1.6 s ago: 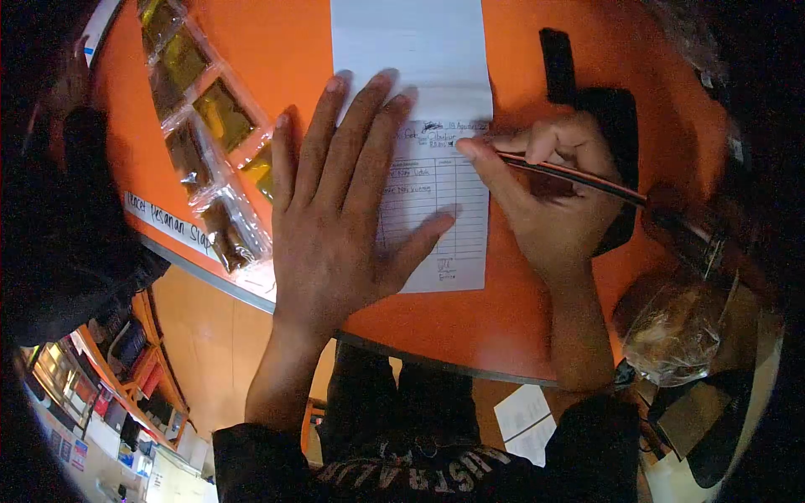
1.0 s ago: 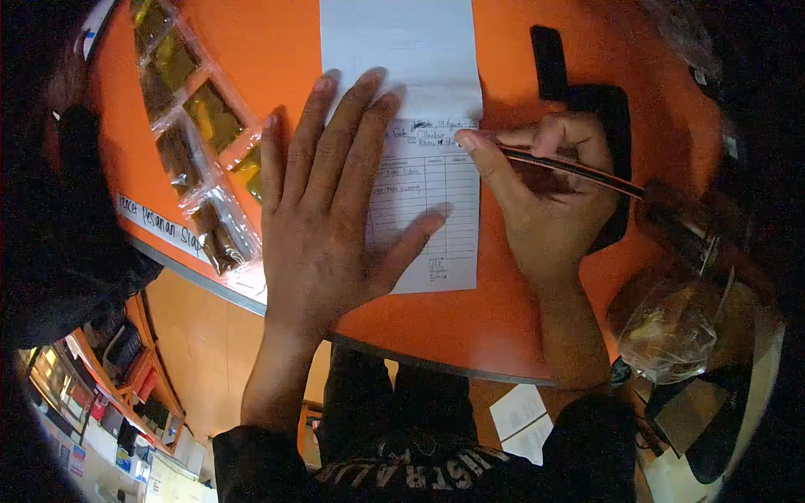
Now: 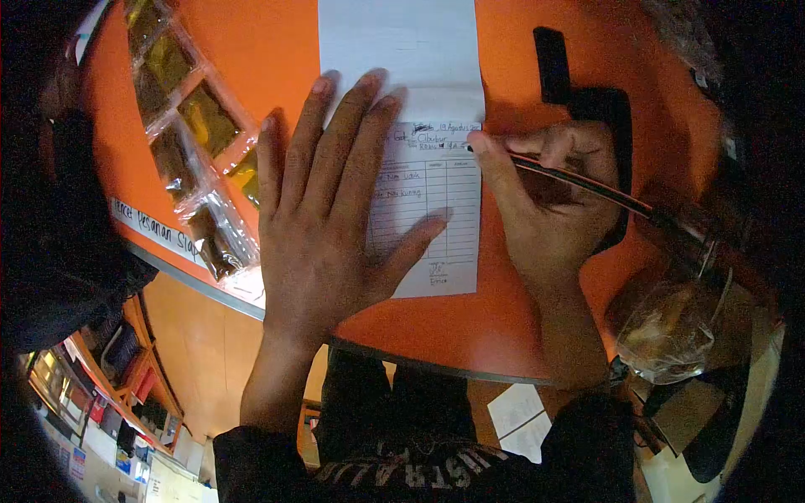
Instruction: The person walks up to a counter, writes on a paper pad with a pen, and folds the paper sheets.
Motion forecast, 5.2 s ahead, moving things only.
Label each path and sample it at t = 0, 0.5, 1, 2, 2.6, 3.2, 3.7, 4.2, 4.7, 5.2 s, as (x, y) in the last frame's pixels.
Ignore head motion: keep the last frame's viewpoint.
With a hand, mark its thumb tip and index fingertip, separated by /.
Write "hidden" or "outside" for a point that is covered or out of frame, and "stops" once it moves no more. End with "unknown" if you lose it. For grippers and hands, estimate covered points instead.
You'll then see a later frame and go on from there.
red and black striped pen: (569, 180) (560, 186) (569, 180) (568, 179) (561, 196) (565, 182) (572, 180) (572, 181) (573, 183) (565, 181)
right hand: (473, 148)/(530, 155) (474, 152)/(532, 163) (479, 152)/(538, 161) (481, 147)/(539, 154) (479, 163)/(537, 168) (482, 152)/(541, 158) (490, 147)/(547, 152) (493, 145)/(551, 156) (496, 149)/(556, 160) (487, 150)/(548, 154)

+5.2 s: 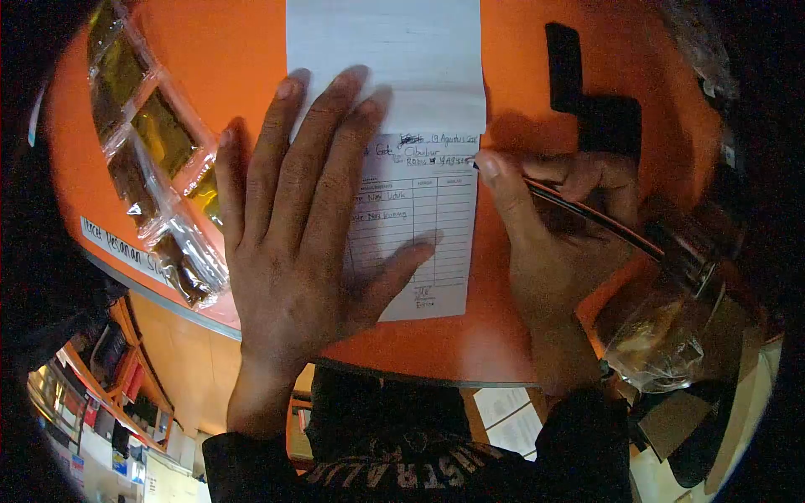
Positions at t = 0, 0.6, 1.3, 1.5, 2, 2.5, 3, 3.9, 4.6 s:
right hand: (487, 165)/(557, 176) (481, 170)/(555, 177) (479, 173)/(560, 180) (494, 165)/(570, 177) (498, 164)/(566, 181) (492, 163)/(564, 181) (498, 164)/(565, 180) (495, 165)/(562, 176) (505, 165)/(573, 182)

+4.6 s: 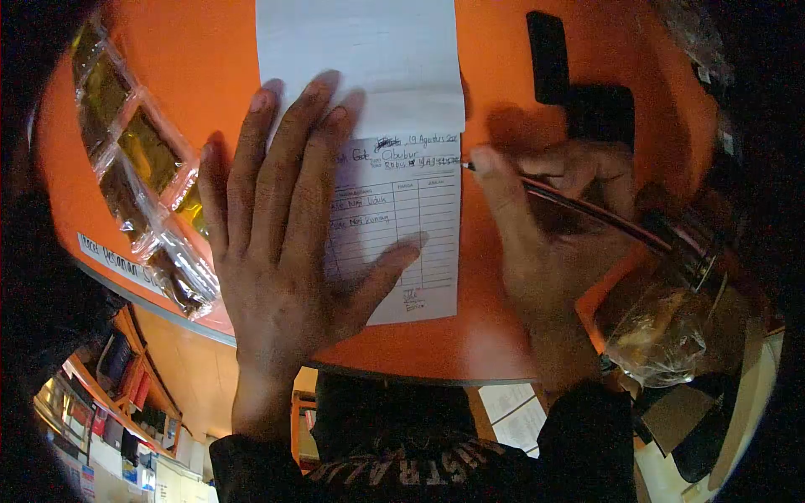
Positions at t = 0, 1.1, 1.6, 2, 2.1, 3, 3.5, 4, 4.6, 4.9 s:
red and black striped pen: (571, 204) hidden outside hidden hidden hidden (653, 130) (696, 102) stops
small pen cap: hidden hidden hidden (663, 22) outside hidden hidden hidden hidden hidden
left hand: (396, 235)/(336, 102) outside unknown
right hand: (482, 159)/(555, 174) (457, 472)/(461, 442) (689, 69)/(691, 63) unknown

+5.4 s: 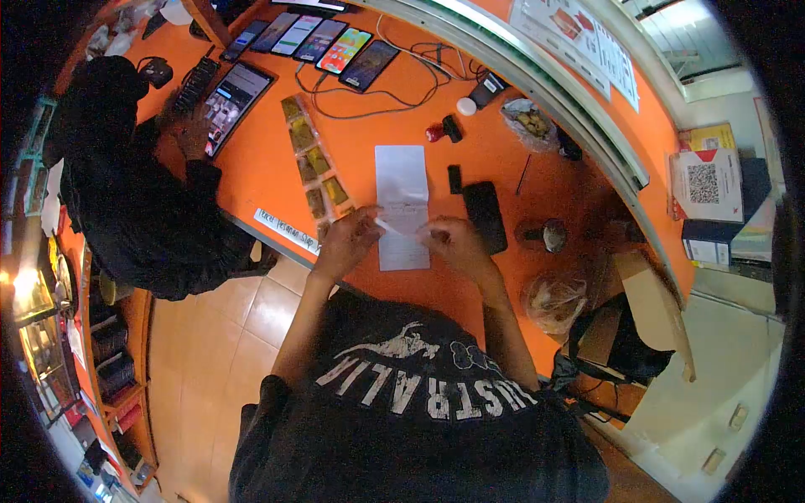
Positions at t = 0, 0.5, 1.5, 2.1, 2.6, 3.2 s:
left hand: (379, 236)/(376, 215) (373, 222)/(377, 205) (387, 236)/(402, 206) (393, 241)/(402, 197) (394, 245)/(399, 188) (395, 249)/(396, 186)
right hand: (421, 238)/(422, 237) (426, 253)/(431, 251) (440, 241)/(441, 244) (417, 262)/(416, 241) (426, 188)/(429, 188) (450, 179)/(459, 182)

